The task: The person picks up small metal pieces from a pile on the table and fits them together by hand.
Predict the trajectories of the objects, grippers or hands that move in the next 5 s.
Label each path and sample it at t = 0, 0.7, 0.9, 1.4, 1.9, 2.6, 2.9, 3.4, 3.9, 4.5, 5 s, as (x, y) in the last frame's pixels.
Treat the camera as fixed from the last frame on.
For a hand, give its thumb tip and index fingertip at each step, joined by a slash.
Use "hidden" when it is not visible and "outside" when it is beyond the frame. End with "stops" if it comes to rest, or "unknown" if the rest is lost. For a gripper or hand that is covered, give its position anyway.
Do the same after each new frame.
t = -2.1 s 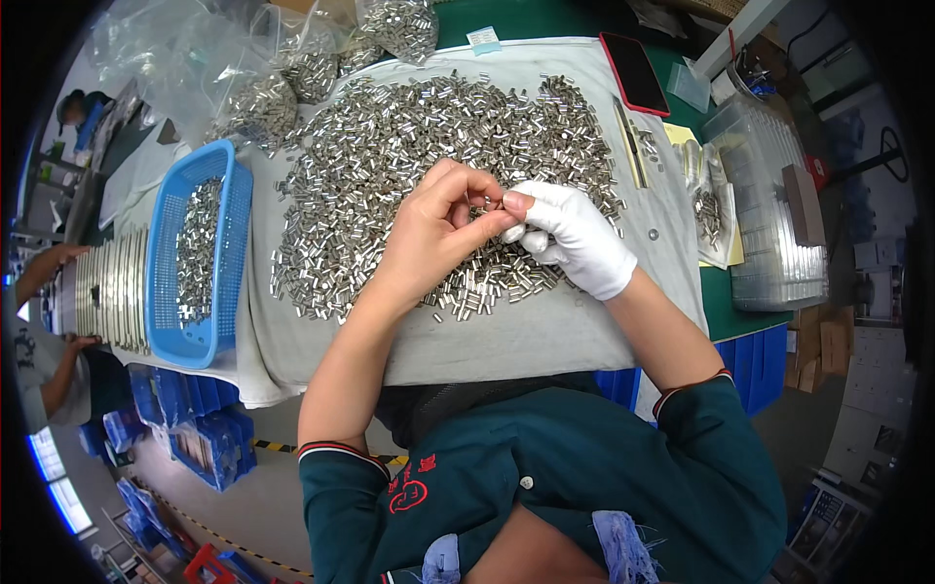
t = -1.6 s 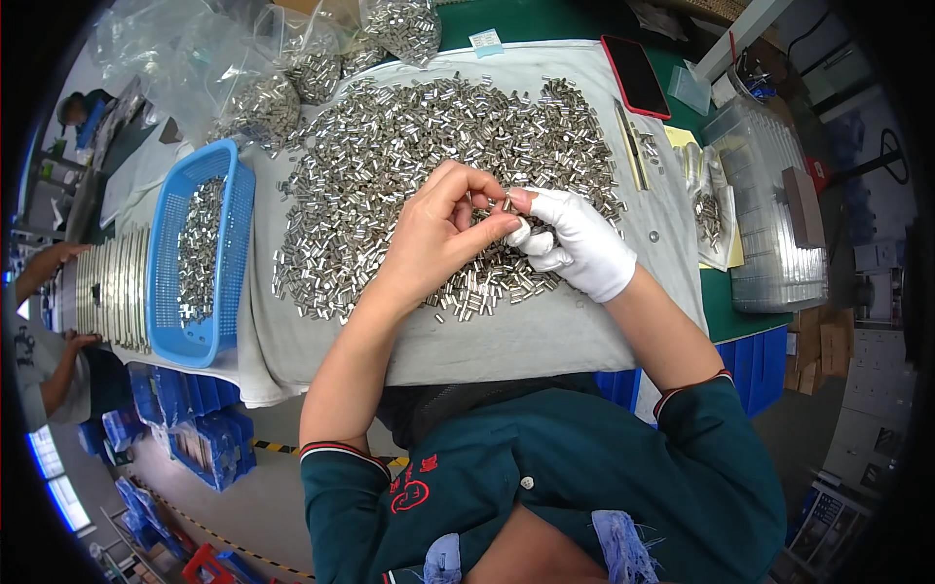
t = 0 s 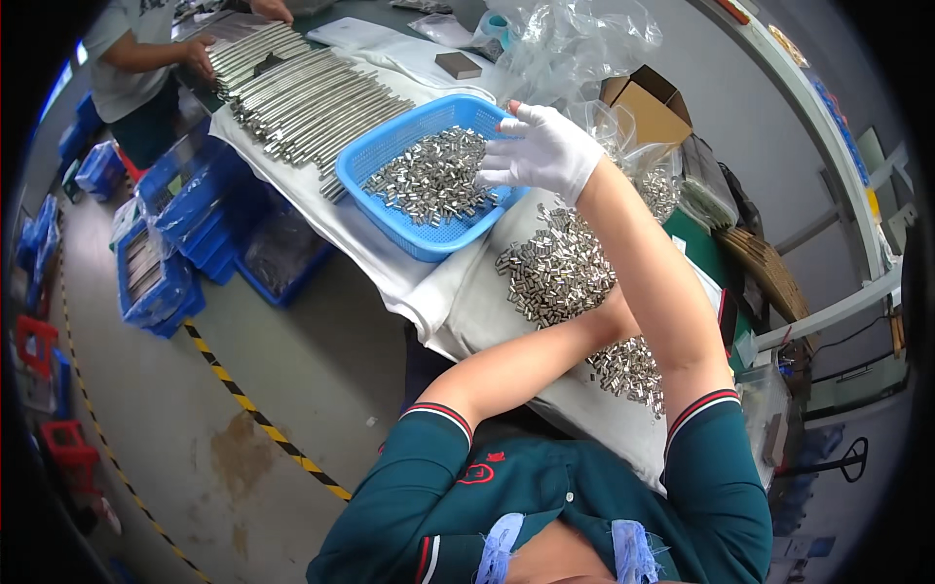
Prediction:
small silver metal piece: hidden hidden hidden hidden hidden (657, 307) (671, 325) (671, 328) (671, 333) (671, 328) (671, 337)
left hand: (669, 318)/(673, 277) (620, 270)/(623, 247) (636, 274)/(639, 252) (618, 299)/(619, 287) (625, 318)/(626, 310) (653, 302)/(658, 296) (666, 323)/(670, 320) (666, 335)/(670, 324) (665, 331)/(674, 327) (663, 320)/(667, 318) (665, 336)/(671, 332)
right hand: (511, 105)/(494, 131) (664, 289)/(668, 277) (652, 282)/(652, 268) (644, 306)/(631, 291) (657, 337)/(665, 316) (649, 336)/(657, 330) (674, 333)/(665, 330) (680, 333)/(663, 335) (672, 337)/(661, 341) (669, 338)/(665, 337) (677, 341)/(660, 345)

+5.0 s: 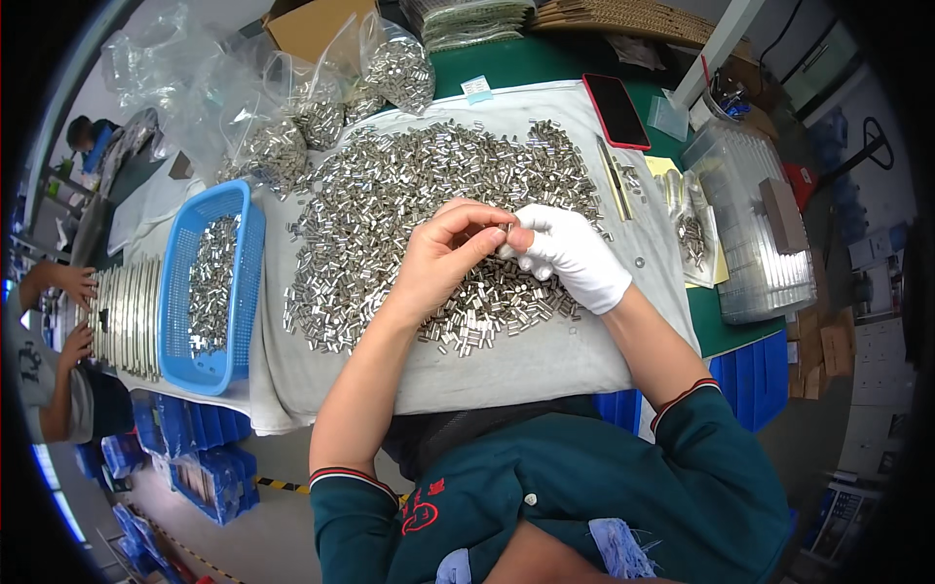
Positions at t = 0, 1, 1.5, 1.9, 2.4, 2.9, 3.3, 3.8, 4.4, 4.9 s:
small silver metal piece: (508, 228) (504, 224) (519, 211) (526, 202) (498, 218) (506, 223) (504, 218) (503, 222) (504, 226) (532, 203)
left hand: (500, 234)/(509, 218) (499, 233)/(499, 220) (487, 229)/(478, 210) (480, 245)/(479, 237) (486, 221)/(490, 206) (500, 235)/(512, 209) (491, 223)/(498, 208) (496, 227)/(503, 210) (496, 231)/(496, 220) (475, 230)/(464, 214)
right hand: (510, 234)/(507, 244) (500, 240)/(507, 238) (529, 204)/(511, 219) (542, 199)/(514, 201) (514, 218)/(504, 226) (512, 219)/(507, 229) (518, 211)/(510, 227) (511, 225)/(508, 228) (507, 231)/(505, 239) (538, 197)/(521, 210)

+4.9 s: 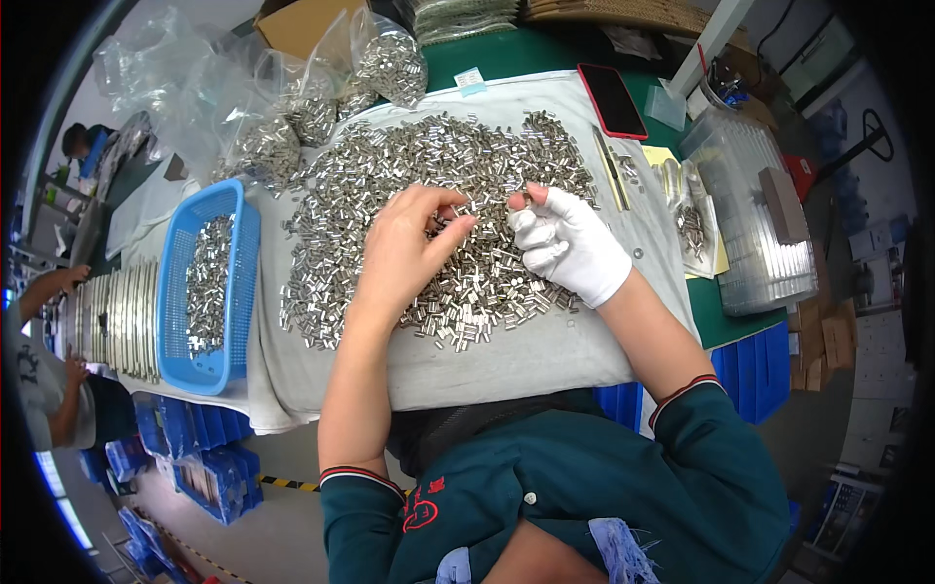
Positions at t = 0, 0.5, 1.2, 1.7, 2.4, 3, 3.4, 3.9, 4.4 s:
small silver metal piece: (526, 194) (519, 194) (499, 215) (498, 215) (495, 211) (491, 212) (492, 214) (506, 217) (525, 196)
left hand: (469, 223)/(457, 207) (469, 254)/(460, 234) (485, 221)/(491, 203) (490, 221)/(501, 205) (483, 217)/(491, 200) (487, 221)/(485, 208) (492, 225)/(482, 211) (492, 241)/(473, 210) (480, 254)/(474, 245)
right hand: (532, 188)/(515, 202) (529, 190)/(505, 195) (505, 216)/(503, 233) (507, 210)/(502, 226) (504, 218)/(503, 218) (503, 219)/(493, 227) (506, 211)/(495, 227) (511, 206)/(500, 224) (536, 191)/(511, 196)

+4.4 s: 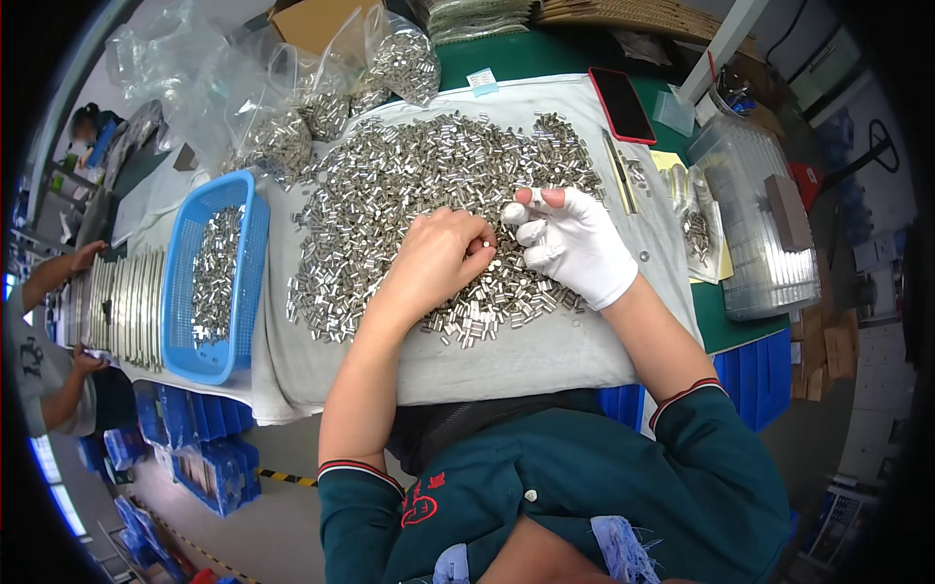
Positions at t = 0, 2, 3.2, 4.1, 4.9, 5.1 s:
left hand: (488, 252)/(483, 243) (484, 207)/(500, 188) (505, 224)/(501, 206) (489, 215)/(494, 198) stops
right hand: (545, 191)/(521, 196) (520, 211)/(518, 219) (514, 212)/(509, 227) (528, 202)/(511, 207) (522, 205)/(508, 223) (520, 204)/(514, 226)

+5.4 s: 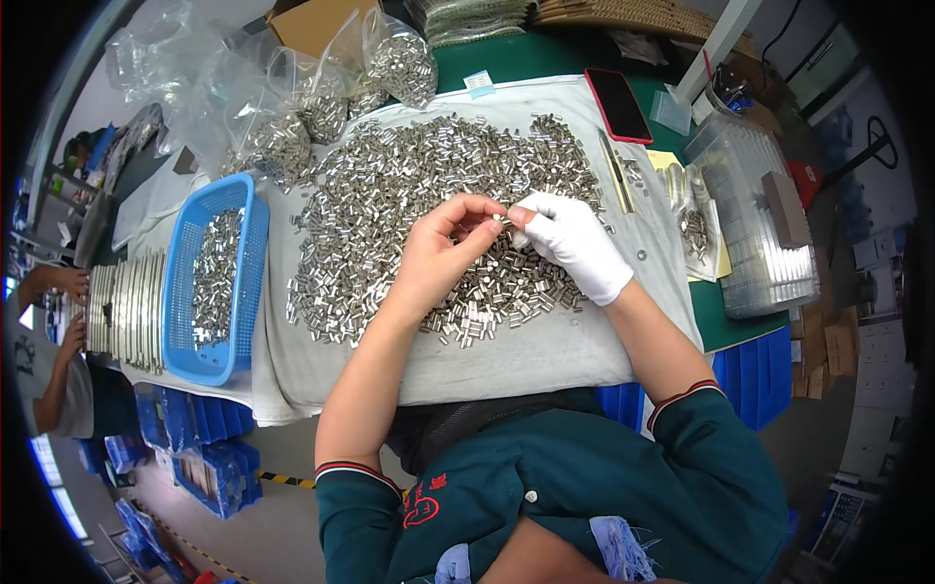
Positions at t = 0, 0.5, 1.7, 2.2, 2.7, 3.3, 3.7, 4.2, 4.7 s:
small silver metal piece: (503, 219) (504, 209) (506, 217) (537, 192) hidden hidden hidden hidden hidden
left hand: (496, 223)/(499, 212) (495, 220)/(489, 210) (504, 229)/(498, 211) (478, 254)/(463, 229) (479, 227)/(478, 215) (497, 226)/(499, 207) (490, 234)/(485, 219) (488, 232)/(483, 228) (492, 225)/(493, 217)
right hand: (515, 212)/(518, 234) (511, 214)/(509, 218) (515, 216)/(506, 235) (549, 185)/(520, 191) (530, 195)/(511, 198) (513, 215)/(504, 229) (513, 212)/(509, 220) (514, 215)/(517, 222) (507, 220)/(507, 229)

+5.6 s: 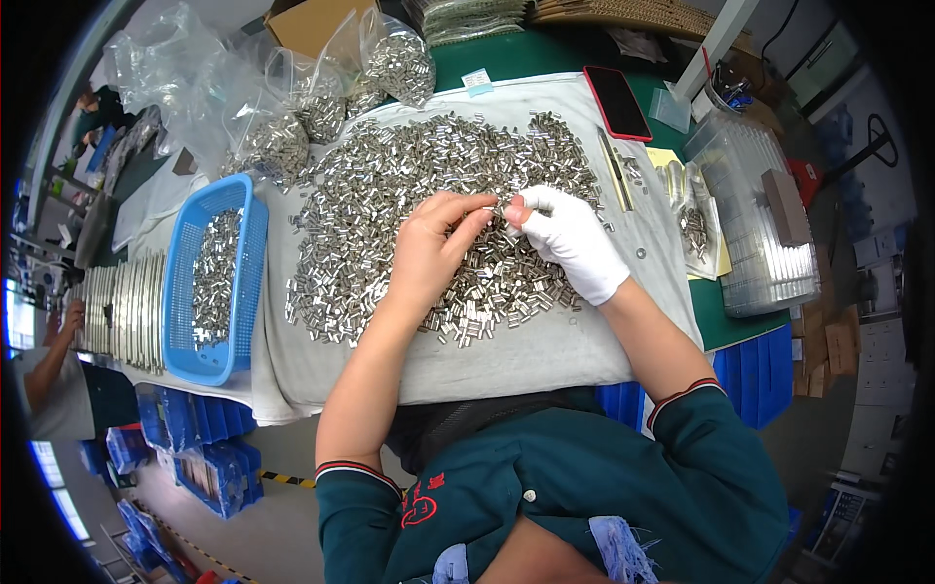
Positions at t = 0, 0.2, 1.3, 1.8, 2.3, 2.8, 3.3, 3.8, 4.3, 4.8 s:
small silver metal piece: (498, 209) (497, 206) (500, 214) (498, 215) (499, 212) (502, 206) (518, 208) (523, 204) (522, 198) (516, 196)
left hand: (484, 218)/(488, 206) (485, 210)/(493, 196) (491, 218)/(496, 212) (493, 219)/(489, 207) (490, 217)/(492, 209) (490, 214)/(497, 205) (510, 213)/(518, 201) (514, 216)/(519, 199) (509, 208)/(513, 189) (507, 206)/(510, 186)
right hand: (511, 212)/(511, 221) (504, 219)/(505, 228) (502, 225)/(506, 225) (504, 223)/(502, 225) (508, 218)/(504, 225) (508, 216)/(509, 216) (522, 202)/(523, 217) (531, 198)/(528, 209) (530, 199)/(527, 206) unknown

